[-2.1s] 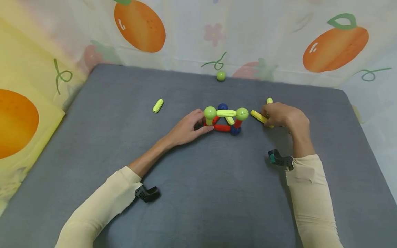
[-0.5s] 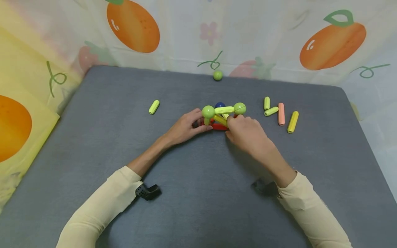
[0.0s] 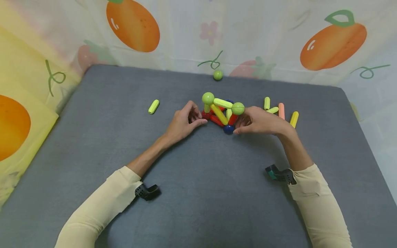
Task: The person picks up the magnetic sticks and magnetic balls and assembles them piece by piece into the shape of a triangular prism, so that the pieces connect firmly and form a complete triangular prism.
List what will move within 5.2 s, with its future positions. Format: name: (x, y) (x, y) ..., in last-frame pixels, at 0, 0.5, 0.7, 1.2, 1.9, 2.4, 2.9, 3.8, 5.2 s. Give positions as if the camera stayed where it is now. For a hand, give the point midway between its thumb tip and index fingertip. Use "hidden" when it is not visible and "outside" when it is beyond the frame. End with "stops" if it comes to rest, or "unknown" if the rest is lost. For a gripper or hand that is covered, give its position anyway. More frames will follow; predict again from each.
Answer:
magnetic stick-and-ball structure: (222, 112) (216, 121) (218, 121) (224, 116) stops
long yellow magnetic stick: (219, 114) (217, 113) (217, 113) (224, 108) stops
short lime magnetic stick: (267, 103) (267, 103) (267, 103) (267, 103) (267, 103) (267, 103) (265, 103) (259, 96) (223, 129)
left hand: (201, 119) (208, 123) (207, 118) (214, 112) stops
right hand: (231, 129) (222, 137) (231, 122) (231, 120) (231, 119) (265, 96) (259, 101) (253, 102) (220, 131)

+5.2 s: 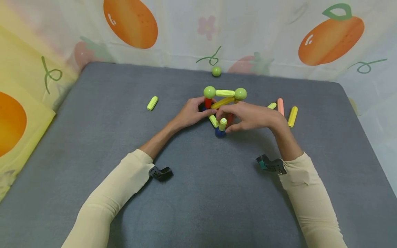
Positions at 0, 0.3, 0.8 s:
right hand: (219, 127) (238, 97) (223, 78)

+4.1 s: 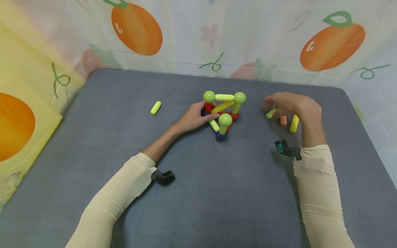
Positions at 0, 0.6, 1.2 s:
short lime magnetic stick: (271, 113) (266, 101) (240, 105)

